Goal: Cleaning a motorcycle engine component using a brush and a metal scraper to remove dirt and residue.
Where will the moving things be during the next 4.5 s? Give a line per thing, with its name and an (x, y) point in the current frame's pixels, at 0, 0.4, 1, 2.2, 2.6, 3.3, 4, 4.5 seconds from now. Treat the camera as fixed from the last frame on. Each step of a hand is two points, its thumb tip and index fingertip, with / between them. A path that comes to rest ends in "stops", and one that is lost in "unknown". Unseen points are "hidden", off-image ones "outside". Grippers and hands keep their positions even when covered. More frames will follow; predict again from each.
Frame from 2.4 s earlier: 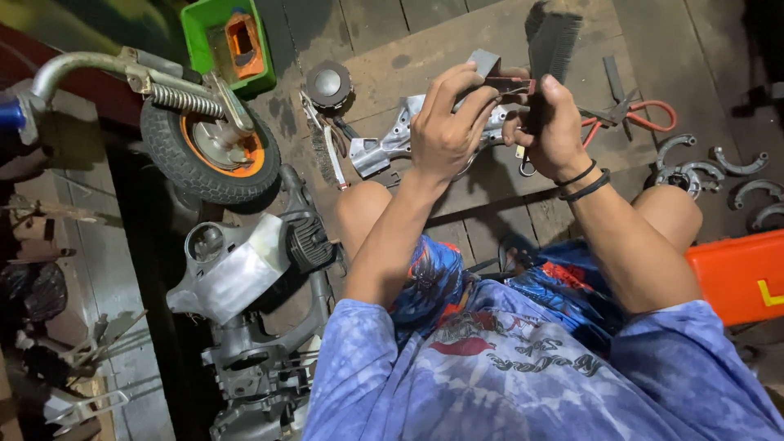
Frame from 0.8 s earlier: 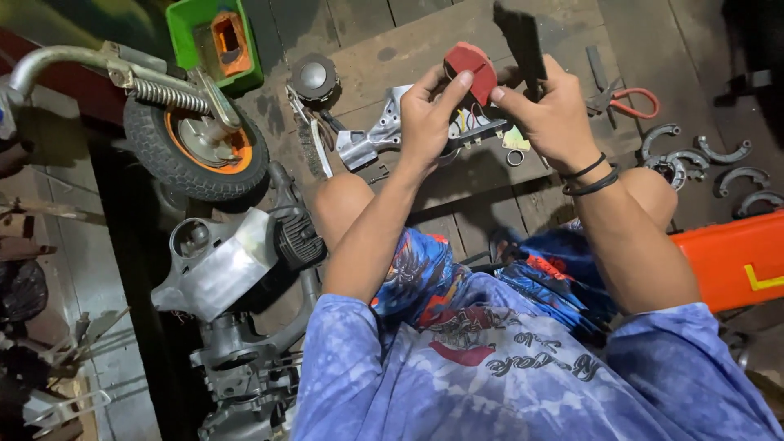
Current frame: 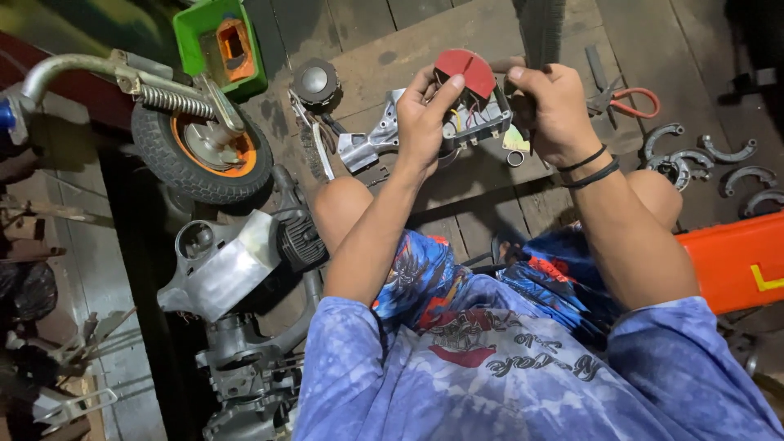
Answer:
grey metal housing with wired red cover: (473, 103) (469, 102) (463, 98) (465, 93) (464, 90) (461, 91) (486, 102) (484, 101)
black comb brush: (541, 39) (552, 39) (541, 64) (540, 60) (528, 77) (517, 81) (571, 66) (568, 67)
left hand: (459, 80)/(455, 66) (455, 81)/(459, 62) (450, 75)/(430, 51) (452, 69)/(431, 50) (455, 67)/(431, 59) (451, 65)/(425, 58) (484, 97)/(451, 73) (473, 88)/(446, 61)
right hand: (509, 72)/(493, 69) (504, 82)/(503, 73) (559, 75)/(549, 60) (569, 59)/(556, 46) (561, 71)/(547, 60) (548, 77)/(535, 61) (530, 92)/(517, 85) (520, 102)/(512, 107)

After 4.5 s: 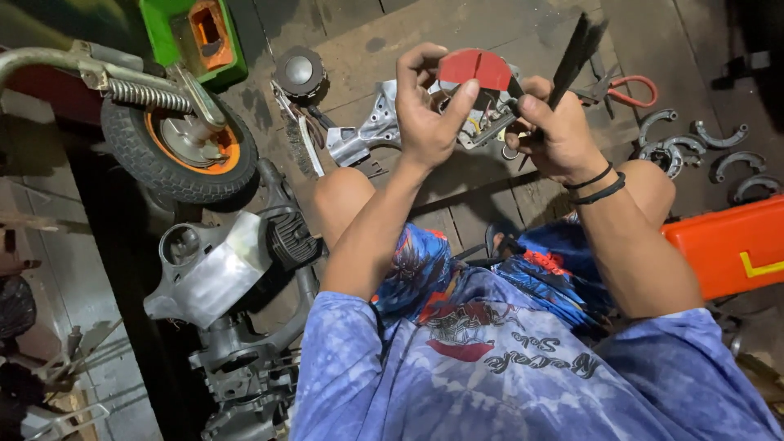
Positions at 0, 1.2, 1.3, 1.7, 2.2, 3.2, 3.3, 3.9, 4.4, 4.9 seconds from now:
grey metal housing with wired red cover: (483, 98) (524, 67) (516, 70) (505, 79) (508, 78) (502, 67) (501, 68) (512, 79) (509, 84) (501, 86)
black comb brush: (572, 61) (637, 46) (629, 42) (597, 27) (530, 65) (537, 55) (528, 61) (554, 51) (593, 31) (592, 28)
left hand: (472, 85)/(442, 55) (478, 77)/(461, 32) (471, 74)/(480, 49) (471, 83)/(470, 55) (480, 85)/(466, 57) (475, 75)/(467, 47) (475, 75)/(470, 48) (471, 75)/(484, 66) (460, 79)/(473, 64) (454, 75)/(471, 62)
right hand: (521, 99)/(511, 102) (567, 67)/(571, 78) (560, 67)/(564, 80) (551, 68)/(556, 54) (562, 67)/(554, 59) (571, 65)/(568, 54) (561, 62)/(559, 54) (592, 66)/(594, 55) (559, 74)/(570, 62) (550, 71)/(561, 60)

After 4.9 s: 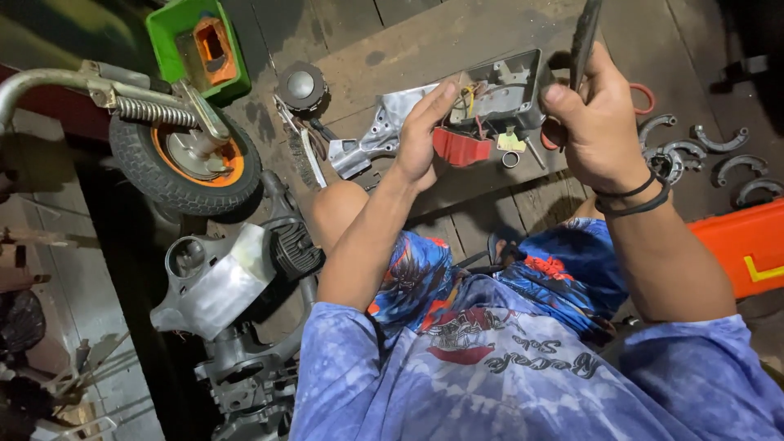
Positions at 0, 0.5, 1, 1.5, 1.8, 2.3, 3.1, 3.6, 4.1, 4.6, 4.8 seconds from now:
grey metal housing with wired red cover: (497, 98) (496, 104) (496, 92) (492, 90) (494, 79) (485, 70) (477, 56) stops
black comb brush: (584, 42) (583, 62) (589, 29) (556, 54) (538, 69) (515, 73) (531, 64) (518, 73) (506, 72) (502, 74) (506, 79)
left hand: (451, 88)/(468, 74) (449, 94)/(463, 72) (451, 89)/(461, 79) (447, 85)/(458, 66) (463, 93)/(456, 59) (475, 96)/(449, 63) (471, 98)/(440, 62) (469, 99)/(437, 62) (462, 94)/(431, 57) (461, 95)/(429, 60) (466, 99)/(431, 64)
right hand: (544, 84)/(555, 73) (539, 112)/(544, 70) (587, 76)/(590, 61) (608, 70)/(605, 63) (598, 79)/(584, 73) (554, 77)/(565, 87) (577, 93)/(574, 69) (564, 97)/(559, 77) (555, 88)/(549, 73) (549, 82)/(548, 78) (553, 86)/(553, 81)

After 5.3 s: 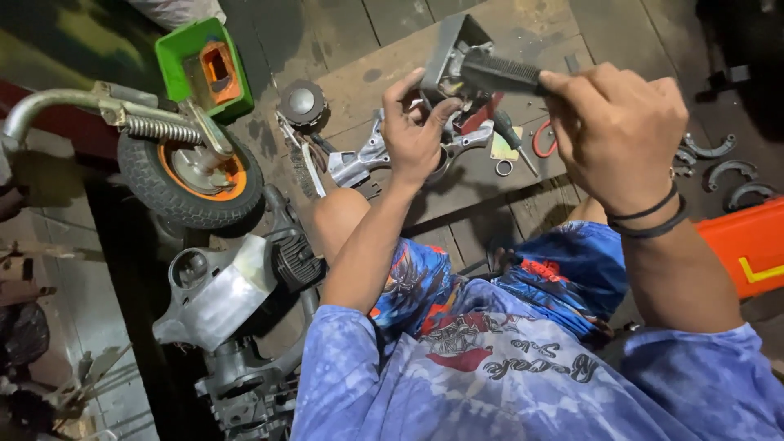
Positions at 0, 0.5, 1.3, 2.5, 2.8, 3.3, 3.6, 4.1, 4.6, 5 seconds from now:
grey metal housing with wired red cover: (457, 64) (439, 58) (445, 55) (462, 64) (469, 68) (463, 67) (462, 69) (462, 79) stops
black comb brush: (505, 75) (503, 81) (530, 85) (539, 44) (523, 47) (518, 64) (525, 52) (507, 63) (507, 54) (502, 76)
left hand: (453, 105)/(420, 75) (429, 93)/(397, 69) (437, 93)/(403, 70) (455, 103)/(422, 74) (458, 109)/(427, 78) (451, 104)/(423, 73) (451, 103)/(423, 74) (444, 96)/(425, 73) (451, 97)/(431, 72) (457, 103)/(437, 76)
right hand: (544, 84)/(549, 80) (548, 89)/(544, 81) (586, 72)/(571, 75) (598, 50)/(580, 41) (573, 45)/(562, 44) (558, 63)/(552, 60) (573, 52)/(562, 48) (551, 59)/(543, 59) (547, 48)/(544, 53) (546, 72)/(539, 77)

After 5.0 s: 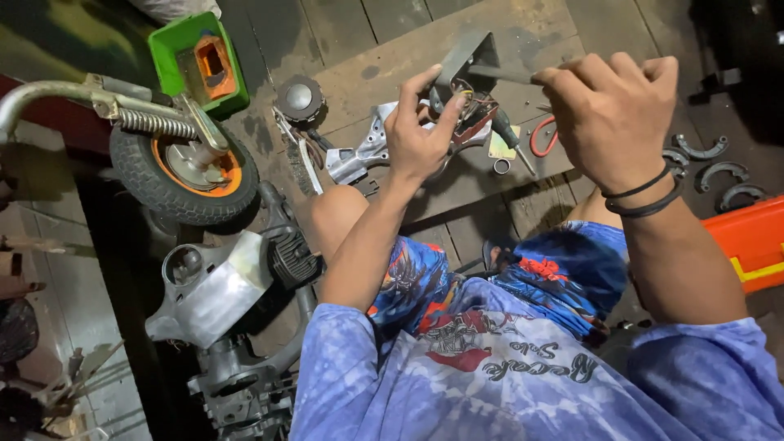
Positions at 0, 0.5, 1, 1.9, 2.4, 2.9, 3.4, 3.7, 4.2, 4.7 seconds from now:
grey metal housing with wired red cover: (467, 74) (468, 76) (464, 74) (465, 70) (467, 69) (477, 76) (485, 80) (477, 76) (473, 74) (484, 82)
black comb brush: (505, 74) (506, 78) (504, 77) (519, 67) (515, 75) (555, 38) (578, 73) (506, 93) (579, 69) (569, 38)
left hand: (459, 100)/(440, 72) (460, 101)/(439, 73) (459, 101)/(436, 73) (459, 104)/(433, 77) (459, 105)/(434, 80) (458, 112)/(434, 81) (475, 121)/(452, 93) (470, 115)/(449, 88) (451, 104)/(431, 74) (455, 108)/(440, 76)
right hand: (548, 70)/(541, 75) (548, 75)/(542, 78) (541, 76)/(541, 80) (552, 68)/(550, 70) (545, 77)/(545, 75) (555, 84)/(573, 90) (520, 93)/(510, 79) (529, 122)/(509, 67) (530, 82)/(523, 66) (528, 76)/(520, 84)

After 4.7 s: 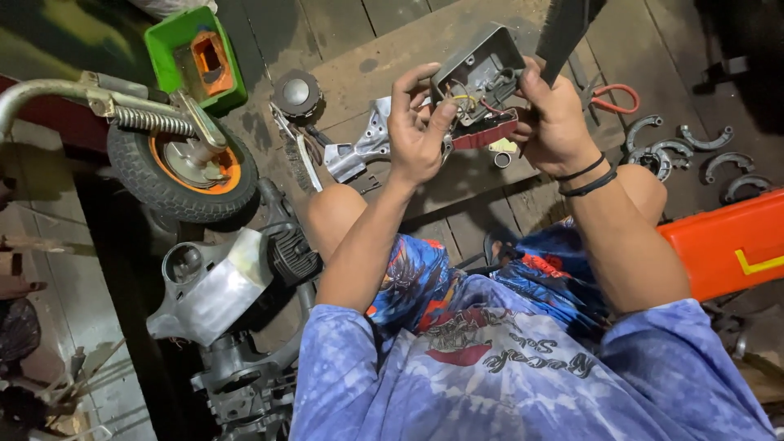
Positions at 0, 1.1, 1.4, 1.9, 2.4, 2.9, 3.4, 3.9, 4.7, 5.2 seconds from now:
grey metal housing with wired red cover: (480, 76) (467, 62) (472, 67) (481, 67) (453, 47) (445, 43) (440, 45) (463, 76) (436, 68) (441, 64)
black comb brush: (566, 29) (566, 28) (558, 30) (554, 33) (529, 56) (495, 76) (558, 32) (545, 28) (514, 66) (483, 111)
left hand: (451, 103)/(435, 71) (435, 82)/(423, 58) (440, 86)/(429, 59) (450, 94)/(438, 60) (445, 88)/(422, 78) (445, 93)/(419, 75) (430, 86)/(408, 78) (440, 97)/(406, 51) (424, 95)/(410, 52) (433, 104)/(417, 57)
right hand: (525, 70)/(517, 78) (509, 79)/(510, 77) (508, 82)/(518, 89) (508, 85)/(524, 88) (556, 96)/(559, 82) (518, 117)/(518, 104) (561, 74)/(572, 86) (492, 76)/(508, 54) (528, 102)/(536, 85) (509, 127)/(500, 118)

